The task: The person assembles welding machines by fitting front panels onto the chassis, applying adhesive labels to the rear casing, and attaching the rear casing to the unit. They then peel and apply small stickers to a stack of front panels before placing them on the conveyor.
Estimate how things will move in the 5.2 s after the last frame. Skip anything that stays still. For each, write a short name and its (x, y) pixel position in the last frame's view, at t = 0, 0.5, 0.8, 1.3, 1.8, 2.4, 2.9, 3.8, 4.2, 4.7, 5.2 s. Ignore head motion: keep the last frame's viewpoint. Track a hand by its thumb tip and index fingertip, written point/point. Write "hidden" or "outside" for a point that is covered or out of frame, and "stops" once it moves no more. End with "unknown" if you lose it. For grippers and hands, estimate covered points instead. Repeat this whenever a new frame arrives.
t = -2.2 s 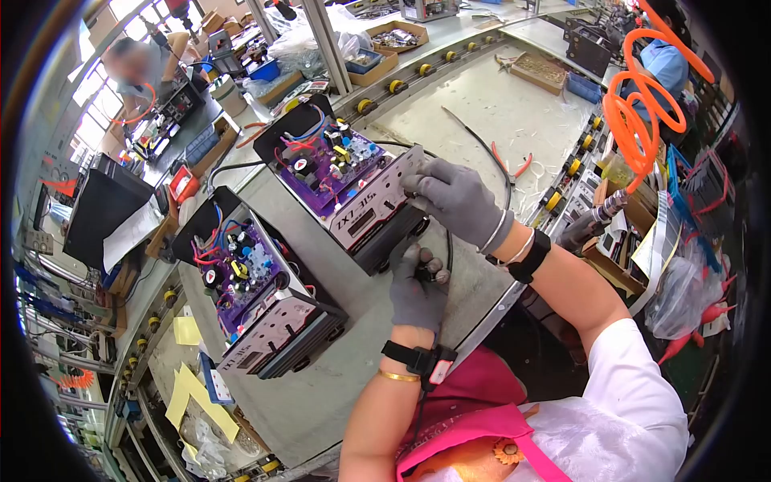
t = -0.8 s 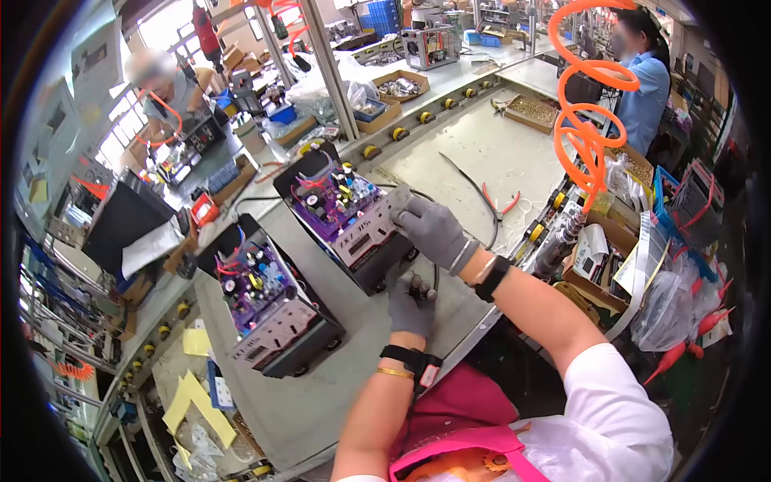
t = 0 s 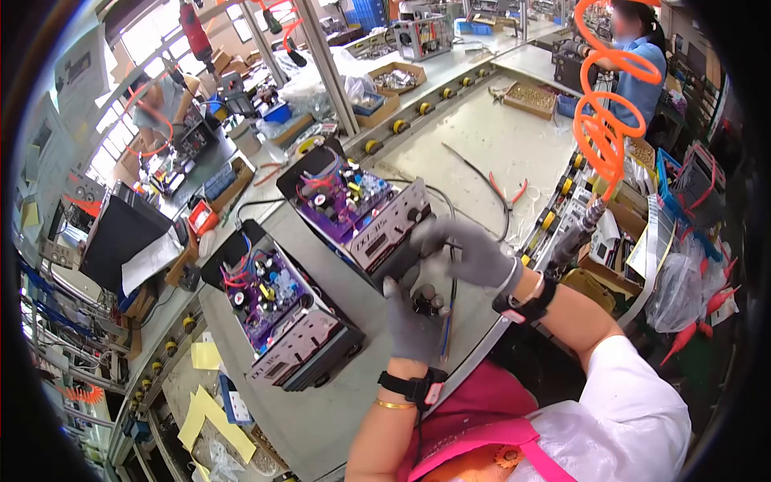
small black control knob: hidden (433, 252) (420, 234) (398, 227) stops
small black control knob: hidden hidden hidden hidden hidden hidden (341, 364) (308, 346) stops
left hand: (388, 282)/(420, 274) (381, 290)/(411, 288) (386, 290)/(399, 285) (394, 281)/(368, 268) (390, 282)/(370, 271) (361, 315)/(380, 300) (292, 389)/(335, 368) (296, 377)/(289, 370) (296, 379)/(287, 368) (265, 417)/(278, 407) (290, 416)/(339, 399)
right hand: (428, 269)/(416, 236) (432, 267)/(423, 236) (413, 246)/(408, 225) (403, 243)/(394, 225) (402, 240)/(399, 235) (407, 302)/(383, 278) (356, 375)/(337, 356) (317, 356)/(304, 348) (322, 355)/(312, 349) (334, 388)/(310, 374) (348, 430)/(323, 424)

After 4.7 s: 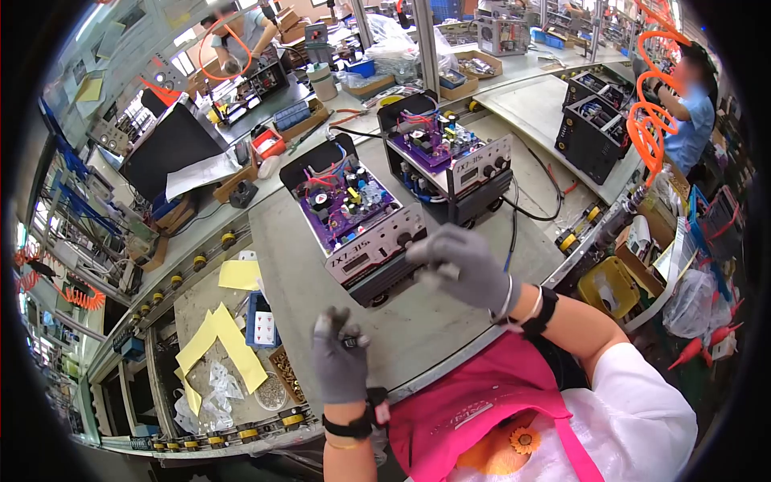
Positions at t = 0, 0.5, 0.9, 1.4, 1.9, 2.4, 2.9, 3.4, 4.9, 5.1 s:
small black control knob: hidden hidden (409, 329) (382, 250) stops
left hand: (321, 319)/(335, 313) (359, 314)/(413, 304) (351, 320)/(398, 303) (369, 296)/(340, 279) (370, 289)/(353, 278) (367, 292)/(350, 277) (377, 289)/(354, 276) (372, 287)/(352, 272) (380, 381)/(329, 353) (439, 379)/(390, 341)
right hand: (419, 285)/(407, 259) (413, 340)/(393, 327) (418, 333)/(394, 325) (388, 262)/(379, 246) (384, 261)/(383, 252) (395, 271)/(393, 263) (400, 259)/(384, 216) (410, 247)/(379, 214) (679, 223)/(678, 217) (680, 212)/(680, 201)

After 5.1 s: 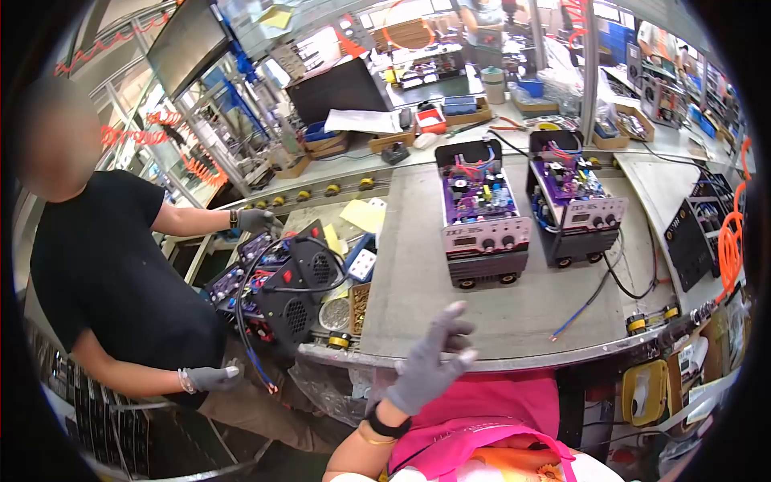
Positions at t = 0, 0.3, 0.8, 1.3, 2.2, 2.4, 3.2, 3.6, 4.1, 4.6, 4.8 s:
black open welding machine chassis: (293, 260) (293, 260) (293, 260) (285, 258) (312, 224) (312, 223) (307, 219) stops
white strip of small stickers: hidden (621, 334) (353, 368) (382, 382) (367, 358) (367, 357) (363, 348) (361, 359) (399, 308) (416, 292) (428, 278)
left hand: (473, 355)/(458, 306) (493, 392)/(474, 336) (341, 392)/(290, 362) (338, 384)/(320, 349) (325, 345)/(304, 337) (325, 344)/(305, 337) (315, 341)/(301, 328) (320, 357)/(306, 328) (385, 308)/(380, 271) (428, 288)/(424, 259) (417, 298)/(407, 261)

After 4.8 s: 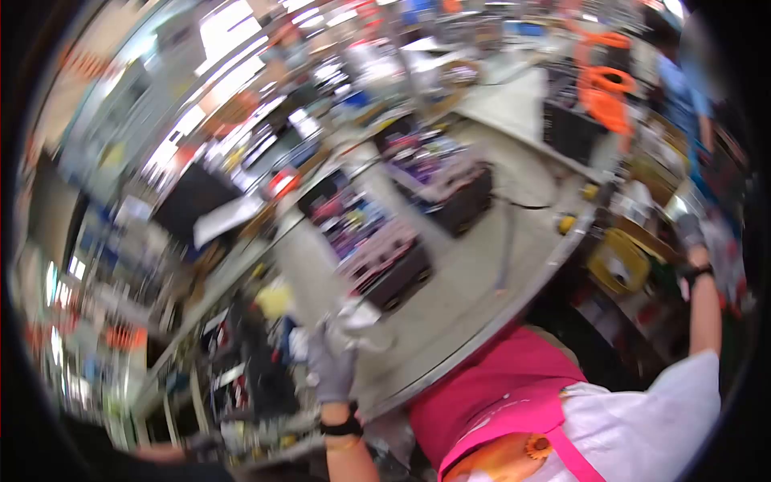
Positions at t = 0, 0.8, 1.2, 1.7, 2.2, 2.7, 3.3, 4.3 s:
white strip of small stickers: (357, 321) (344, 321) (344, 321) (344, 321) (344, 321) (344, 321) (344, 321) (321, 313)
yellow-backed label sheet: (682, 202) (337, 448) (327, 453) outside outside outside (290, 425) (161, 406)
left hand: (354, 345)/(325, 320) (351, 417)/(362, 396) (362, 432)/(343, 417) (364, 455)/(345, 443) (365, 462)/(346, 451) (361, 464)/(338, 451) (338, 432)/(324, 421) (206, 399)/(221, 406)
right hand: (677, 225)/(678, 228) (431, 468)/(424, 459) outside/(405, 480) (354, 452)/(329, 444) (353, 456)/(338, 450) (350, 451)/(338, 446) (325, 410)/(315, 410) (246, 322)/(249, 328)

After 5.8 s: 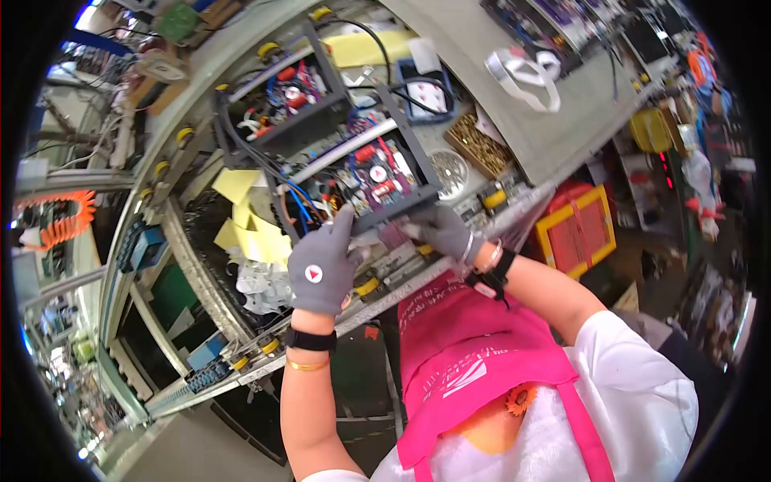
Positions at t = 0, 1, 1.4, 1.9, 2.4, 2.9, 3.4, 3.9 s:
yellow-backed label sheet: hidden (298, 271) (370, 329) (440, 373) (421, 407) (320, 389) (239, 402) (288, 369)
silver adhesive label: hidden hidden hidden hidden hidden hidden (211, 321) (272, 282)
left hand: (363, 253)/(349, 209) (374, 227)/(362, 214) (370, 270)/(347, 239) (451, 359)/(420, 334) (433, 399)/(412, 390) (338, 390)/(318, 379) (211, 356)/(241, 356) (276, 304)/(283, 274)
right hand: (406, 233)/(400, 225) (402, 218)/(405, 214) (400, 229)/(388, 226) (447, 349)/(431, 338) (443, 406)/(413, 398) (329, 385)/(315, 368) (224, 336)/(219, 326) (267, 281)/(264, 271)

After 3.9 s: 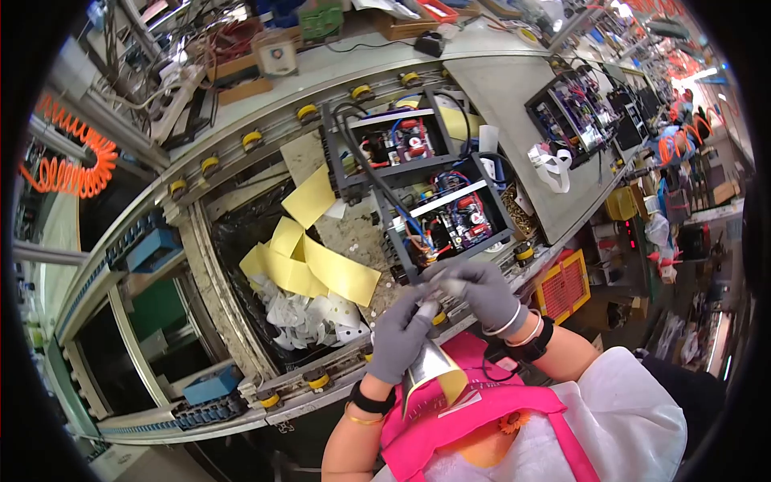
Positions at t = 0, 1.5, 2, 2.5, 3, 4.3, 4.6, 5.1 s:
black open welding machine chassis: (448, 219) (365, 282) (362, 282) (376, 277) (395, 251) stops
white strip of small stickers: (551, 166) (551, 166) (551, 166) (551, 166) (551, 166) (569, 158) stops
yellow-backed label sheet: (431, 374) (405, 353) (406, 351) (425, 353) (549, 254) (594, 177) stops
silver adhesive label: (434, 289) (411, 188) (408, 185) hidden hidden hidden hidden hidden
left hand: (430, 310)/(429, 287) (367, 323)/(362, 325) (368, 323)/(362, 325) (399, 320)/(386, 319) (547, 246)/(544, 224) (574, 170)/(568, 157) stops
right hand: (445, 284)/(434, 278) (417, 187)/(414, 186) (415, 183)/(416, 185) (420, 196)/(409, 191) (562, 262)/(530, 250) (581, 170)/(581, 158) (578, 174)/(579, 165) (581, 167)/(584, 152)

